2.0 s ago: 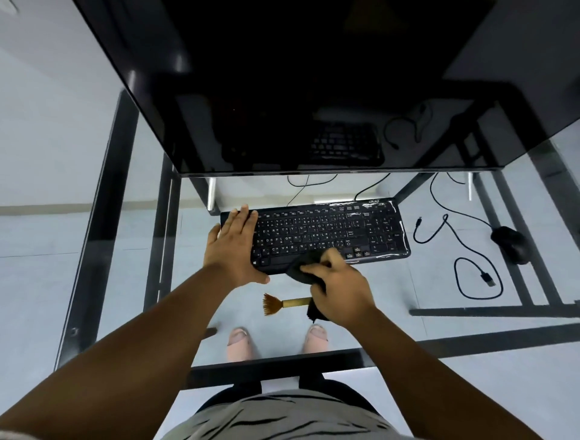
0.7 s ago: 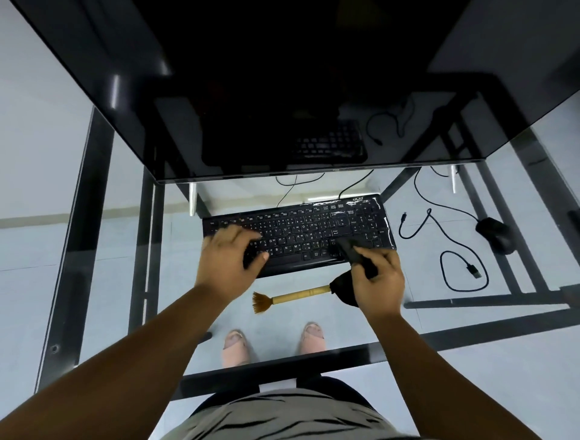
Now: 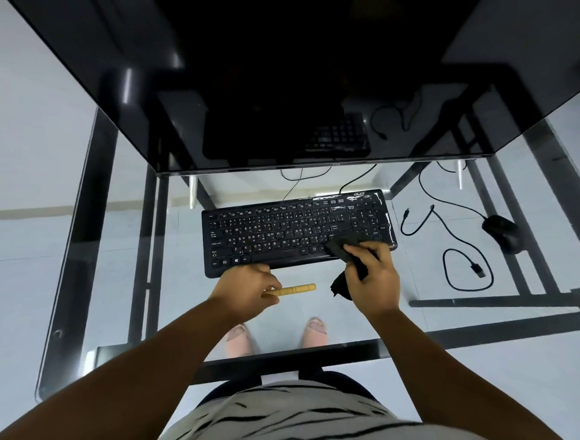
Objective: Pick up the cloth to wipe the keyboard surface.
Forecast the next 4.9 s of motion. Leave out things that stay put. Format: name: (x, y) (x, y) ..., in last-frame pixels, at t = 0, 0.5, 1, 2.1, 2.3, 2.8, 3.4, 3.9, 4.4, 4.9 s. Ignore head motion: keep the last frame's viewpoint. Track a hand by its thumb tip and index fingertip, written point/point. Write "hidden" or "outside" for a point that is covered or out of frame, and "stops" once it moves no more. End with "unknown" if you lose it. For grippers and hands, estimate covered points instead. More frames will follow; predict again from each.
black cleaning cloth: (348, 259) (304, 263) (298, 260) (339, 259) (326, 265) (326, 266) (323, 260) (294, 262) (260, 205) (245, 202)
small wooden-handled brush: (283, 291) (255, 299) stops
left hand: (280, 292)/(284, 284) (255, 272)/(243, 236) (233, 279)/(220, 205) (262, 266)/(235, 203) (290, 261)/(280, 213) (293, 263)/(284, 218) (271, 277)/(251, 219) (249, 279)/(217, 221) (203, 245)/(199, 214) (201, 245)/(198, 213)
right hand: (351, 264)/(347, 248) (313, 273)/(301, 259) (308, 272)/(293, 263) (349, 273)/(340, 256) (336, 280)/(324, 264) (335, 280)/(322, 267) (336, 272)/(320, 265) (309, 274)/(293, 273) (272, 215)/(262, 200) (254, 210)/(248, 195)

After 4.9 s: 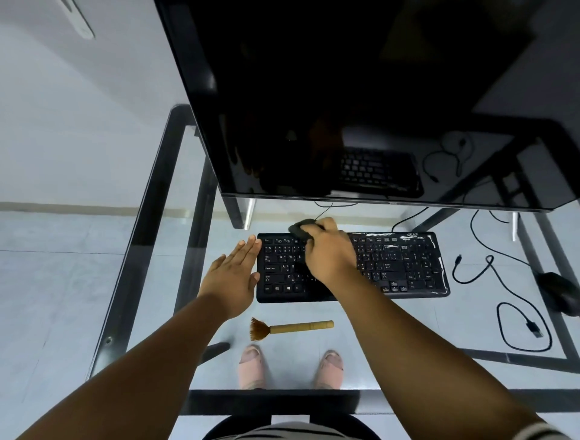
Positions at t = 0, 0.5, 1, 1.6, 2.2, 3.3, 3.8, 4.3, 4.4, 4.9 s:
black cleaning cloth: (302, 230) (324, 229) (377, 224) (367, 224) (356, 232) (412, 230) (403, 234) (415, 236) (420, 236) (409, 235)
left hand: (256, 268)/(256, 236) (256, 268)/(255, 235) (293, 267)/(277, 229) (320, 290)/(298, 225) (321, 289)/(299, 225) (368, 295)/(347, 226) stops
right hand: (311, 239)/(304, 224) (336, 239)/(325, 222) (388, 231)/(383, 219) (385, 226)/(372, 218) (377, 240)/(355, 232) (428, 243)/(413, 228) (421, 249)/(403, 236) (435, 248)/(416, 236) (440, 246)/(422, 234) (425, 249)/(410, 235)

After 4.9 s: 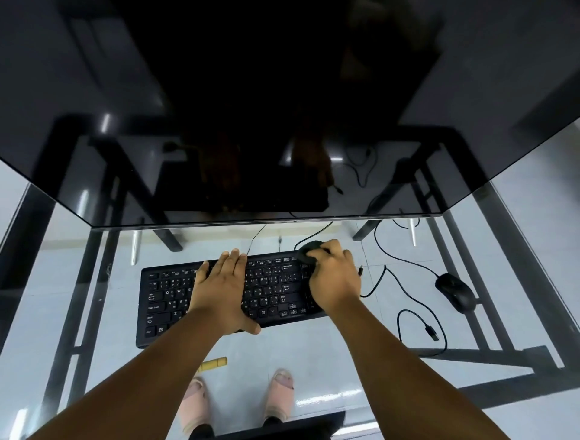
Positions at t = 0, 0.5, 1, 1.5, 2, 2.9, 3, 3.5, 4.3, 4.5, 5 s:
black cleaning cloth: (307, 253) (300, 253) (300, 253) (325, 255) (337, 251) (338, 270) (342, 290) (341, 287) (348, 311) (356, 314) (330, 317)
left hand: (262, 323)/(242, 248) (263, 323)/(241, 248) (263, 324)/(242, 249) (269, 323)/(245, 248) (285, 322)/(267, 248) (287, 324)/(268, 249) (286, 324)/(268, 248) (285, 325)/(268, 249) (284, 326)/(268, 250) stops
right hand: (322, 267)/(309, 253) (315, 269)/(303, 253) (316, 269)/(304, 253) (343, 267)/(329, 254) (350, 262)/(339, 249) (354, 282)/(340, 265) (358, 302)/(344, 284) (356, 299)/(342, 279) (359, 328)/(346, 305) (368, 329)/(354, 311) (338, 329)/(326, 310)

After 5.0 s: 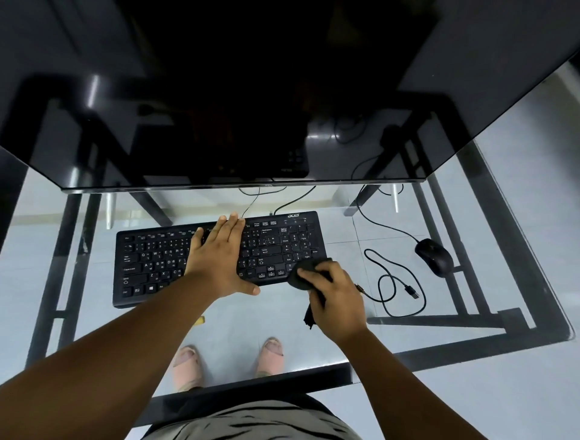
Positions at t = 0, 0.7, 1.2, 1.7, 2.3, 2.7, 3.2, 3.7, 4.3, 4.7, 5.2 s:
black cleaning cloth: (306, 279) (272, 279) (246, 280) (141, 296) (205, 285) (193, 283) (217, 282) (230, 286) (76, 329) outside (136, 361)
small wooden-handled brush: (199, 320) (199, 320) (199, 320) (199, 320) (199, 320) (199, 320) (199, 320) (199, 320) (199, 320) (130, 338) (219, 330)
left hand: (262, 288)/(241, 215) (214, 298)/(191, 221) (171, 285)/(132, 230) (103, 283)/(94, 247) (88, 282)/(93, 254) (156, 255)/(167, 254) (205, 253)/(208, 251) (216, 257)/(219, 253) (94, 306)/(111, 291) (38, 335)/(53, 311) (159, 355)/(168, 317)
right hand: (314, 290)/(302, 272) (286, 292)/(270, 279) (268, 293)/(249, 290) (176, 298)/(155, 303) (233, 281)/(213, 269) (221, 285)/(213, 260) (236, 284)/(248, 247) (245, 277)/(257, 258) (172, 309)/(170, 299) (142, 332)/(142, 327) (214, 338)/(226, 331)

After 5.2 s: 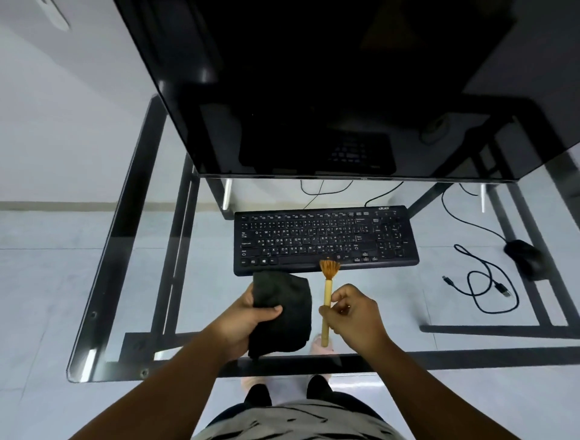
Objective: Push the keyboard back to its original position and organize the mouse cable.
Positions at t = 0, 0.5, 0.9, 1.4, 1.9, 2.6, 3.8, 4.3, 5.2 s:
black cleaning cloth: (281, 311) (289, 315) (290, 290) stops
black keyboard: (324, 239) (324, 239) (324, 239) (325, 239) (321, 215) (318, 203) stops
small wooden-handled brush: (327, 302) (323, 310) (327, 314) (327, 314) (327, 314) (327, 314) (327, 314) (327, 314) hidden
black wired mouse: (526, 259) (526, 259) (526, 259) (526, 259) (526, 259) (526, 259) (526, 259) (528, 254) (471, 198)
left hand: (282, 315)/(283, 285) (286, 308)/(267, 287) (268, 276)/(235, 265) (253, 244)/(249, 241) (256, 216)/(240, 206) (261, 209)/(248, 201) (385, 230)/(367, 197) (420, 224)/(401, 192) (399, 224)/(382, 188)
right hand: (320, 309)/(332, 304) (312, 313)/(326, 307) (381, 252)/(387, 243) (405, 236)/(399, 237) (403, 217)/(398, 217) (395, 204)/(393, 199) (481, 207)/(487, 191) (526, 267)/(534, 243) (452, 203)/(469, 198)

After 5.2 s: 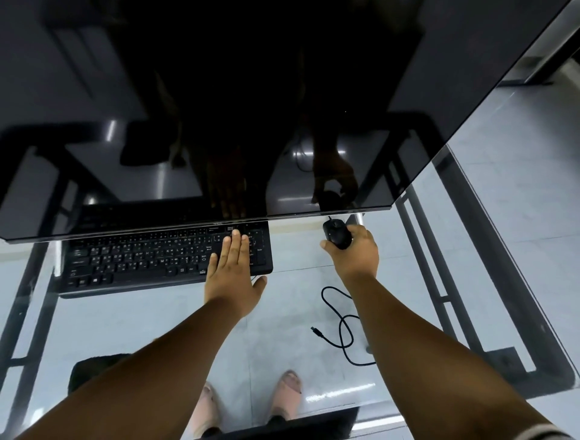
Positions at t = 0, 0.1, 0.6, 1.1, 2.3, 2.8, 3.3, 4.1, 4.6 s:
black wired mouse: (337, 233) (336, 237) (335, 284) stops
black USB cable: (343, 327) (343, 327) (344, 334) (338, 303) (286, 262) (249, 314) (261, 299) (271, 287) (273, 298)
left hand: (264, 270)/(240, 232) (262, 272)/(240, 233) (255, 281)/(249, 248) (284, 291)/(273, 312) (248, 272)/(277, 323) (170, 238)/(187, 230) (261, 285)/(281, 305) (239, 251)/(239, 283) (249, 253)/(244, 288)
right hand: (323, 239)/(345, 230) (335, 237)/(349, 229) (320, 292)/(318, 289) (317, 241)/(319, 241) (314, 219)/(321, 230) (282, 318)/(284, 340) (295, 262)/(290, 280) (290, 267)/(286, 274) (285, 279)/(273, 286)

